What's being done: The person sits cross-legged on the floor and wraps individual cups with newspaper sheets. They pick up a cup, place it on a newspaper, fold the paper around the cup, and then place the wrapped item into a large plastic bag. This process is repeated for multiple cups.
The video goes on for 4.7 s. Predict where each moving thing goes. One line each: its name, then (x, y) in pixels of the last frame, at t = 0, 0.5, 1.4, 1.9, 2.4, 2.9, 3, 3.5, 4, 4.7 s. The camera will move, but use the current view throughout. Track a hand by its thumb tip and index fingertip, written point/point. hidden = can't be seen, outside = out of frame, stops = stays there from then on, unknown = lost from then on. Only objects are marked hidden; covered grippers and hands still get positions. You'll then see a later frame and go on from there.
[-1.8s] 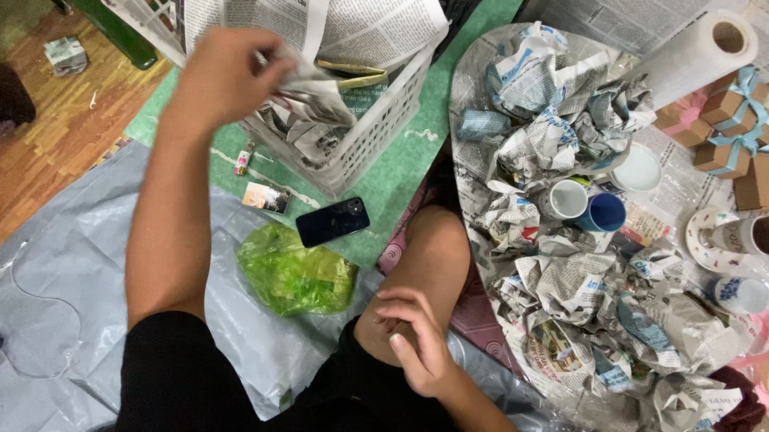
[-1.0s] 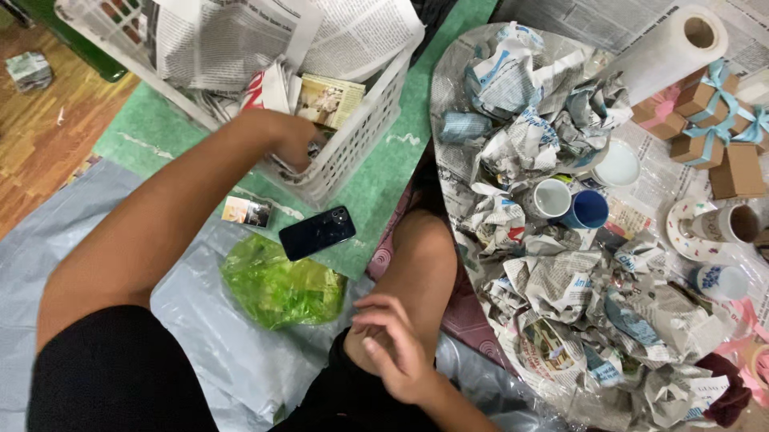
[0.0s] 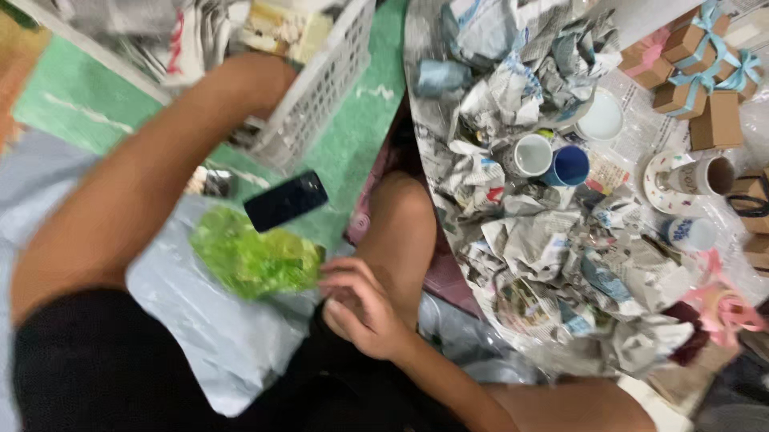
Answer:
newspaper sheet with red SAIGON masthead: hidden (357, 201) (515, 324) (510, 300) (535, 311) (525, 307) (520, 312) (496, 287) (441, 313) (388, 260)
left hand: (290, 133)/(285, 126) (337, 165)/(333, 148) (527, 318)/(551, 303) (500, 261)/(504, 259) (516, 281)/(526, 278) (516, 285)/(514, 283) (519, 293)/(518, 288) (448, 241)/(451, 232) (399, 275)/(405, 270) (335, 156)/(350, 155)
right hand: (334, 307)/(326, 285) (405, 311)/(404, 288) (513, 322)/(504, 320) (546, 330)/(535, 336) (532, 317)/(573, 323) (519, 316)/(533, 320) (519, 314)/(534, 321) (522, 347)/(528, 368) (475, 360)/(485, 339) (432, 356)/(436, 325)

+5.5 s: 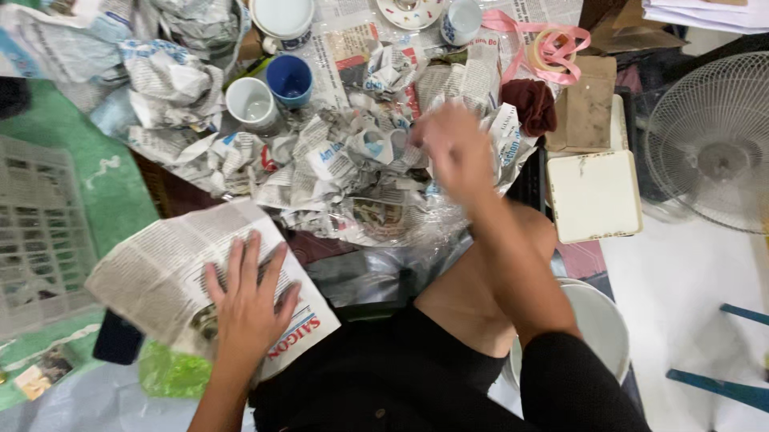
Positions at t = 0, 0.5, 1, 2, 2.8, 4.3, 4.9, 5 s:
small white cup with blue pattern: (460, 22) (469, 32) outside (203, 290) (218, 291) hidden hidden hidden
newspaper sheet with red SAIGON masthead: (204, 282) (197, 275) (202, 276) (176, 289) (215, 307) (222, 331) (210, 338) (205, 338)
left hand: (298, 286)/(282, 244) (300, 287)/(285, 257) (299, 283)/(291, 247) (157, 319)/(68, 326) (204, 296)/(195, 290) (214, 295)/(211, 275) (212, 288)/(216, 273) (212, 291)/(207, 273)
right hand: (432, 129)/(419, 143) (455, 59)/(458, 59) (472, 43)/(494, 36) (239, 312)/(211, 311) (256, 255)/(253, 215) (251, 314)/(264, 256) (242, 329)/(213, 306) (242, 338)/(205, 312)

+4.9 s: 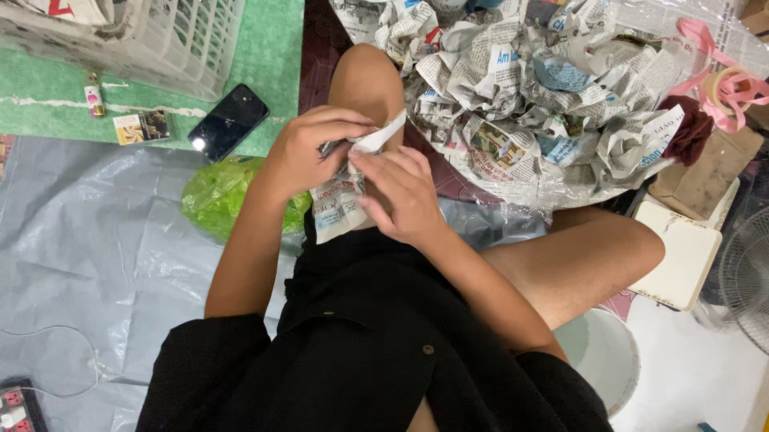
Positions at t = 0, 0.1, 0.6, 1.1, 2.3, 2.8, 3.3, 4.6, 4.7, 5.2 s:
newspaper sheet with red SAIGON masthead: (348, 178) (348, 173) (346, 148) (357, 134) (636, 17) outside (635, 13) stops
newspaper sheet with green photo: hidden hidden hidden hidden hidden hidden hidden outside (37, 13) (449, 185)
left hand: (353, 144)/(370, 130) (353, 145)/(366, 124) (296, 179)/(304, 143) (341, 158)/(329, 154) (468, 170)/(486, 139) (465, 166)/(489, 139) (275, 123)/(279, 111) outside (49, 67)/(30, 54) (418, 215)/(422, 211)
right hand: (359, 192)/(357, 155) (356, 200)/(350, 155) (373, 179)/(357, 140) (365, 180)/(368, 156) (636, 25)/(659, 18) (640, 9)/outside (406, 132)/(394, 99) (303, 195)/(298, 168) (309, 195)/(303, 168) (457, 191)/(461, 155)

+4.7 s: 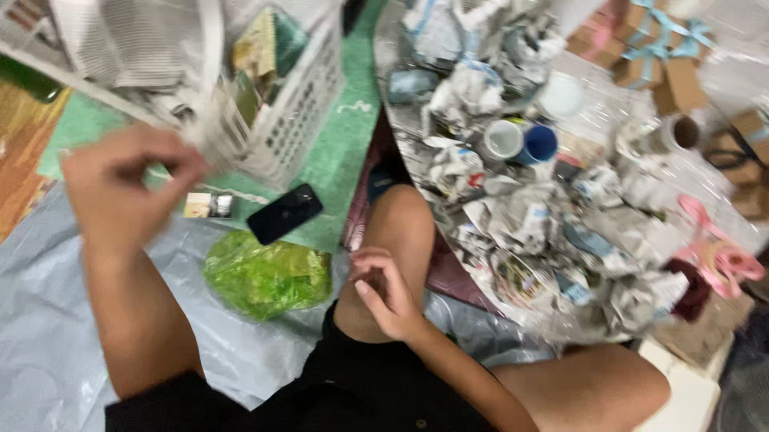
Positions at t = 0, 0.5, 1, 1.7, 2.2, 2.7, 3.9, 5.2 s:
newspaper sheet with green photo: (216, 132) (482, 299) (466, 279) (471, 289) (466, 280) (462, 266) (455, 277) (430, 262)
left hand: (208, 168)/(200, 158) (456, 325)/(461, 323) (448, 275)/(451, 252) (450, 288)/(460, 285) (444, 300)/(441, 302) (476, 319)/(484, 316) (452, 309)/(458, 274) (379, 255)/(375, 247)
right hand: (357, 285)/(358, 261) (485, 304)/(491, 271) (478, 294)/(479, 293) (476, 297)/(475, 303) (487, 284)/(476, 273) (462, 321)/(484, 279) (471, 287)/(453, 288) (496, 278)/(483, 260)

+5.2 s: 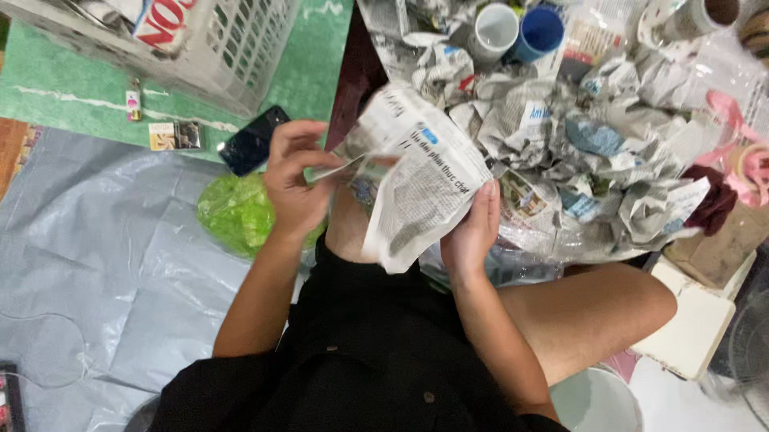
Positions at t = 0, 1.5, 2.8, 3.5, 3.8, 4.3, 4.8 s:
newspaper sheet with green photo: (411, 174) (419, 161) (388, 136) (373, 144) (431, 150) (436, 138) (407, 127)
small white saucer: hidden outside (419, 120) (411, 138) (417, 163) hidden hidden
left hand: (347, 168)/(340, 158) (441, 191)/(449, 144) (412, 205)/(421, 190) (321, 137)/(326, 131) (409, 212)/(409, 157) (408, 202)/(408, 147) (400, 203)/(400, 152)
right hand: (490, 187)/(476, 169) outside/(618, 4) (442, 127)/(430, 132) (436, 127)/(437, 136) (431, 145)/(431, 141) (476, 158)/(489, 144) (405, 194)/(402, 151)

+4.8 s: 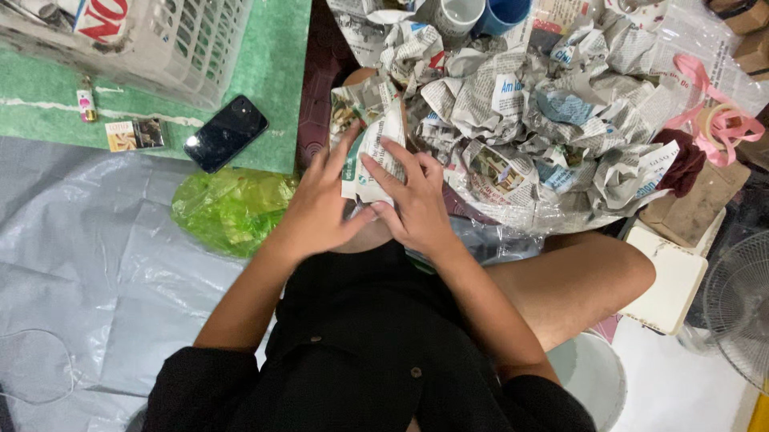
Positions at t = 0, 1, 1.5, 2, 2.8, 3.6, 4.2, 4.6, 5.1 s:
newspaper sheet with green photo: (370, 138) (363, 181) (368, 183) (363, 178) (362, 180) (352, 155) (499, 127) (654, 25) (586, 52)
left hand: (370, 214)/(366, 163) (372, 143)/(381, 125) (367, 135)/(388, 136) (359, 151)/(383, 134) (354, 162)/(359, 148) (362, 181)/(336, 137) (477, 126)/(485, 121) (525, 125)/(540, 80) (519, 167)/(545, 123)
right hand: (373, 205)/(367, 163) (396, 222)/(356, 175) (397, 189)/(364, 180) (366, 168)/(379, 158) (366, 218)/(351, 140) (372, 172)/(376, 122) (503, 170)/(509, 127) (642, 65)/(655, 39) (585, 99)/(579, 68)

